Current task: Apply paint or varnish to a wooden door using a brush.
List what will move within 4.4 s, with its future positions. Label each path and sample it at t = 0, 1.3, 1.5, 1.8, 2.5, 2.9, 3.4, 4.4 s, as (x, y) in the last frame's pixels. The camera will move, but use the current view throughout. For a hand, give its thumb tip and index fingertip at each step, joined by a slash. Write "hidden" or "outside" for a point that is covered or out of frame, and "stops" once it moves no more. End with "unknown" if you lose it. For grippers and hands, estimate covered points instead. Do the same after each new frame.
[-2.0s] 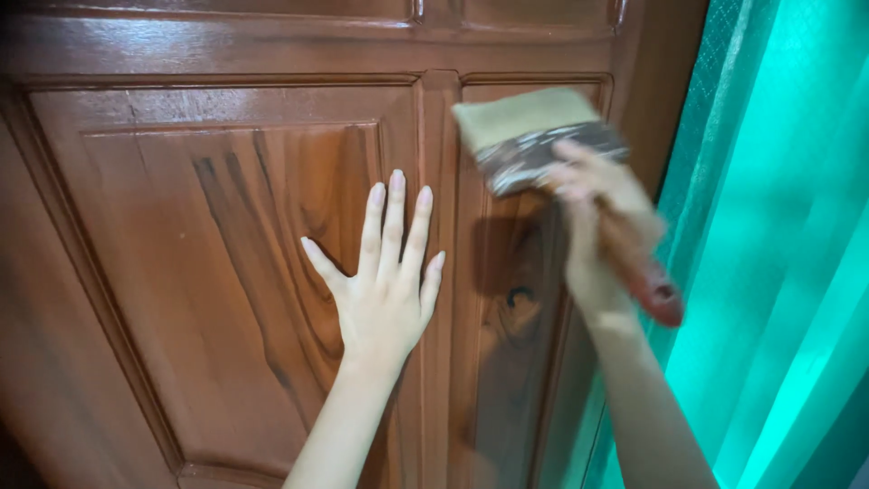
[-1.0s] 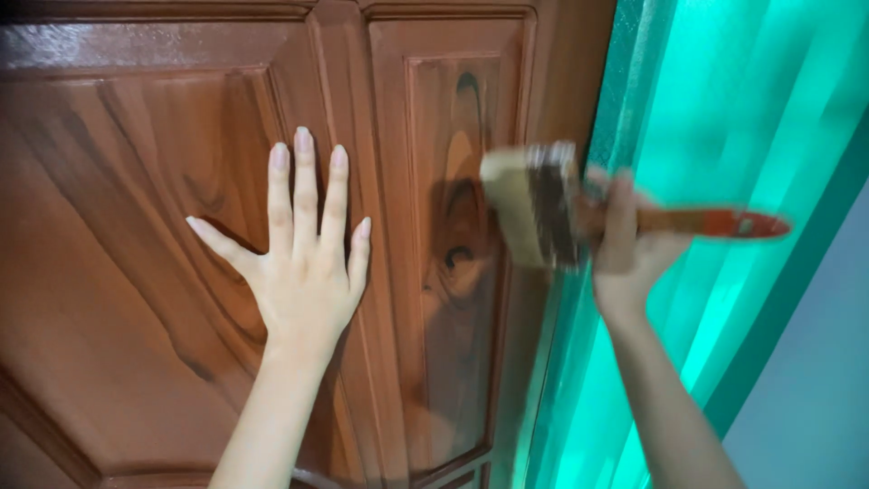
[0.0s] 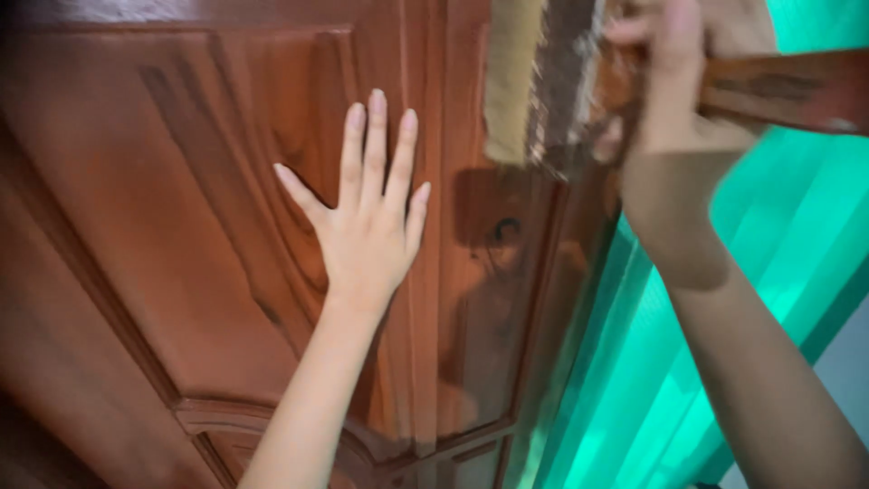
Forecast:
wide paintbrush with red-orange handle: (645, 82) (575, 203) (624, 110) (524, 363) (631, 385) (809, 84) (609, 407) outside
left hand: (423, 180)/(406, 113) (425, 183)/(413, 112) (424, 176)/(411, 108) (436, 166)/(422, 99) (489, 303)/(486, 254) (501, 315)/(501, 275) (503, 326)/(503, 291) (493, 357)/(490, 323)
right hand: (675, 30)/(647, 38) (551, 228)/(561, 217) (598, 109)/(622, 116) (538, 366)/(524, 365) (632, 391)/(624, 394) (747, 122)/(731, 141) (602, 409)/(609, 412) outside

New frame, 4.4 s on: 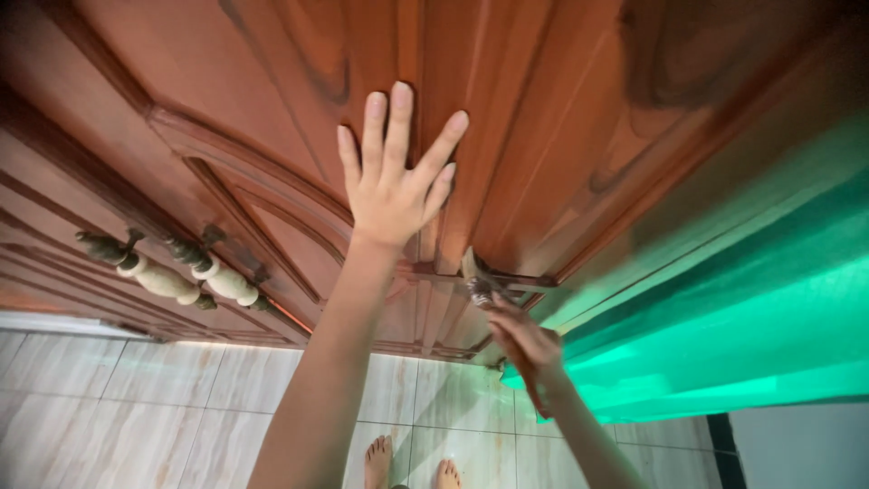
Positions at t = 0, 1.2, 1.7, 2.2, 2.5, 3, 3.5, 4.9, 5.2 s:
wide paintbrush with red-orange handle: (498, 315) (681, 238) hidden (549, 342) (625, 290) hidden (579, 214) (487, 338) (479, 251)
left hand: (446, 159)/(459, 114) (406, 131)/(414, 84) (384, 106)/(388, 54) (411, 163)/(417, 118) (405, 143)/(415, 94) (375, 105)/(385, 44) (378, 102)/(386, 43) (395, 157)/(410, 109) (371, 130)/(383, 77)
right hand: (495, 330)/(498, 317) (667, 248)/(670, 220) unknown

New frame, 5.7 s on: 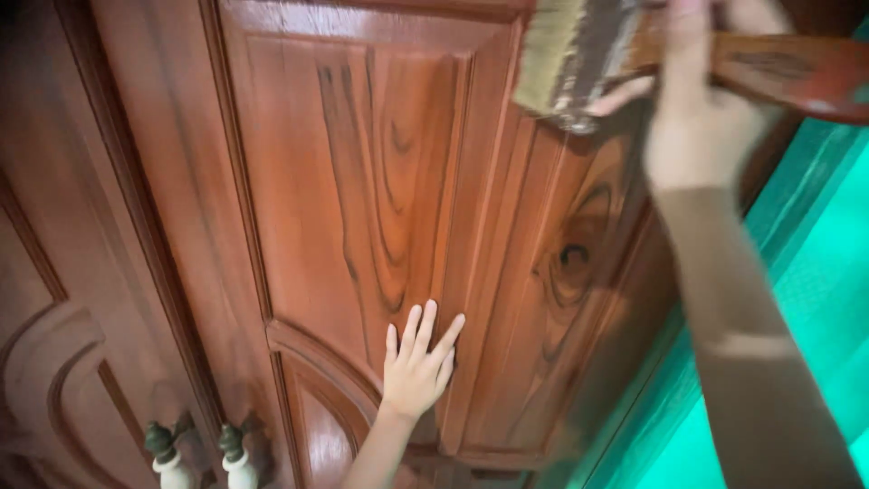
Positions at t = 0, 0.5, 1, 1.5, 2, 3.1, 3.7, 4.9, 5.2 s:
wide paintbrush with red-orange handle: (665, 54) (671, 139) (593, 197) (550, 340) (624, 258) (675, 432) (638, 453) (625, 150) (566, 95)
left hand: (447, 350)/(456, 317) (440, 309)/(434, 263) (431, 287)/(426, 237) (440, 284)/(434, 235) (461, 295)/(455, 248) (500, 409)/(486, 368) (495, 408)/(482, 369) (442, 374)/(436, 335) (431, 294)/(418, 249)
right hand: (690, 27)/(695, 1) (685, 114)/(670, 111) (594, 176)/(579, 182) (558, 326)/(554, 324) (626, 254)/(627, 246) (666, 436)/(637, 407) (620, 452)/(602, 435) (624, 106)/(612, 109) (556, 67)/(561, 57)

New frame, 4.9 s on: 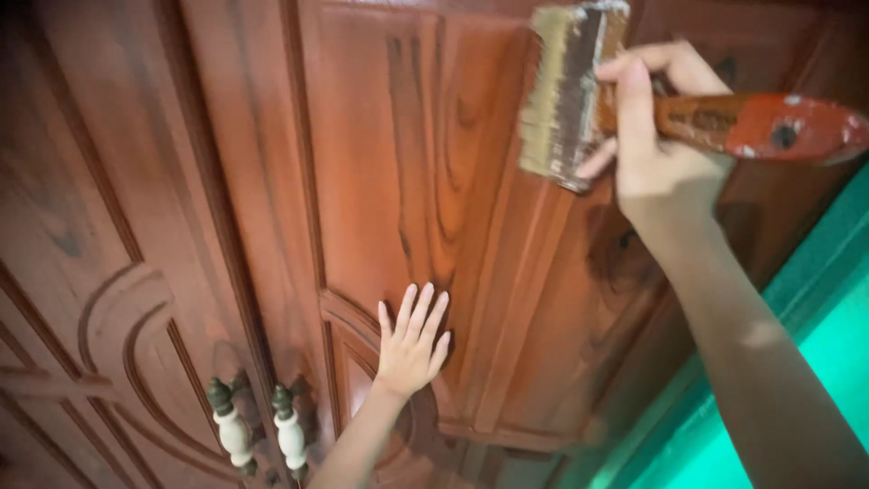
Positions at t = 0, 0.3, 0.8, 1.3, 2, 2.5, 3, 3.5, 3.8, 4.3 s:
wide paintbrush with red-orange handle: (638, 111) (578, 49) (379, 81) (570, 131) (598, 153) (549, 389) (535, 409) (578, 384) (542, 427) (545, 138)
left hand: (445, 332)/(441, 295) (437, 254)/(424, 209) (435, 254)/(425, 206) (433, 250)/(424, 204) (438, 247)/(426, 199) (457, 286)/(438, 236) (439, 400)/(449, 348) (430, 432)/(445, 377) (413, 407)/(426, 357) (329, 282)/(332, 236)
right hand: (641, 62)/(628, 65) (569, 16)/(575, 4) (376, 93)/(337, 51) (559, 98)/(561, 98) (593, 132)/(582, 117) (533, 363)/(525, 344) (533, 416)/(528, 409) (579, 379)/(571, 367) (542, 419)/(532, 414) (532, 111)/(523, 97)

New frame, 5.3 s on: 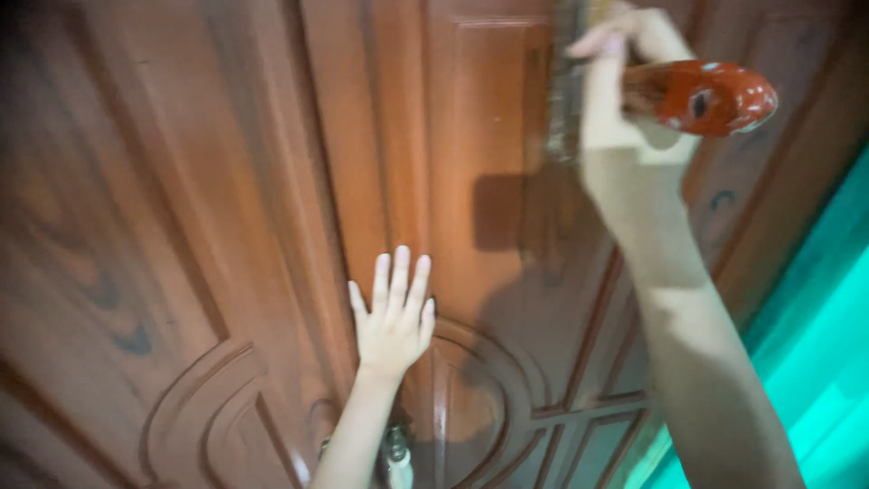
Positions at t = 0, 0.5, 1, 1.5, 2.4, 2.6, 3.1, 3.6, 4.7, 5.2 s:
wide paintbrush with red-orange handle: (631, 88) (538, 189) (515, 231) (586, 391) (617, 417) (610, 356) outside (724, 25) (760, 80) (684, 179)
left hand: (427, 300)/(420, 259) (440, 292)/(437, 252) (441, 287)/(432, 247) (455, 302)/(438, 261) (467, 287)/(433, 252) (454, 278)/(402, 255) (420, 268)/(391, 226) (421, 268)/(397, 226) (466, 265)/(453, 223) (467, 269)/(457, 226)
right hand: (614, 33)/(585, 72) (521, 156)/(512, 166) (519, 194)/(508, 184) (581, 386)/(578, 386) (618, 421)/(615, 412) (611, 369)/(607, 363) outside outside/(694, 23) (770, 43)/(730, 59) (695, 155)/(673, 169)

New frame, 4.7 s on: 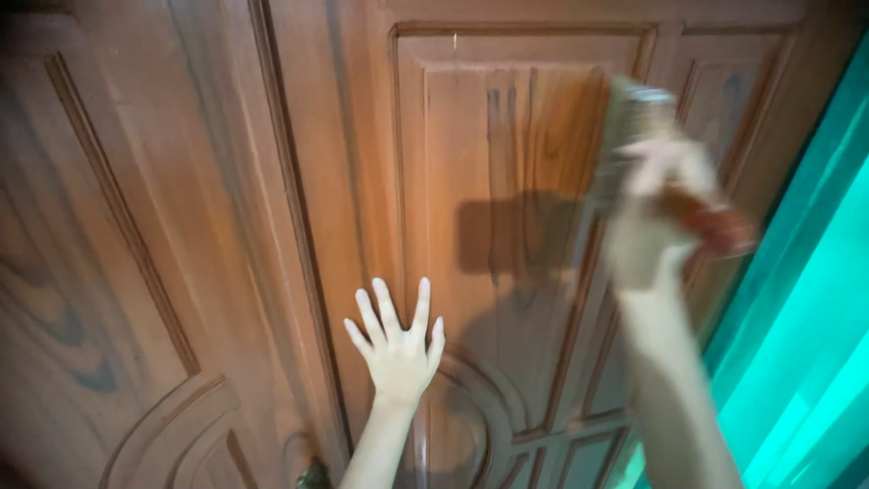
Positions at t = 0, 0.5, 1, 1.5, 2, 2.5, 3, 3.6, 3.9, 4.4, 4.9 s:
wide paintbrush with red-orange handle: (659, 177) (613, 250) (479, 393) (581, 385) (636, 344) (623, 430) (691, 119) (828, 53) outside (742, 222) outside
left hand: (437, 319)/(424, 282) (438, 323)/(428, 285) (428, 323)/(424, 284) (443, 331)/(421, 293) (444, 334)/(415, 297) (456, 308)/(413, 276) (483, 277)/(463, 223) (620, 220)/(632, 153) (623, 216)/(625, 153) (625, 207)/(634, 147) (528, 379)/(505, 340)
right hand: (662, 150)/(636, 159) (618, 231)/(605, 240) (480, 407)/(472, 396) (587, 427)/(585, 427) (631, 363)/(611, 342) (628, 431)/(632, 433) (679, 105)/(671, 122) (818, 37)/(796, 50) outside (720, 239)/(719, 230) outside

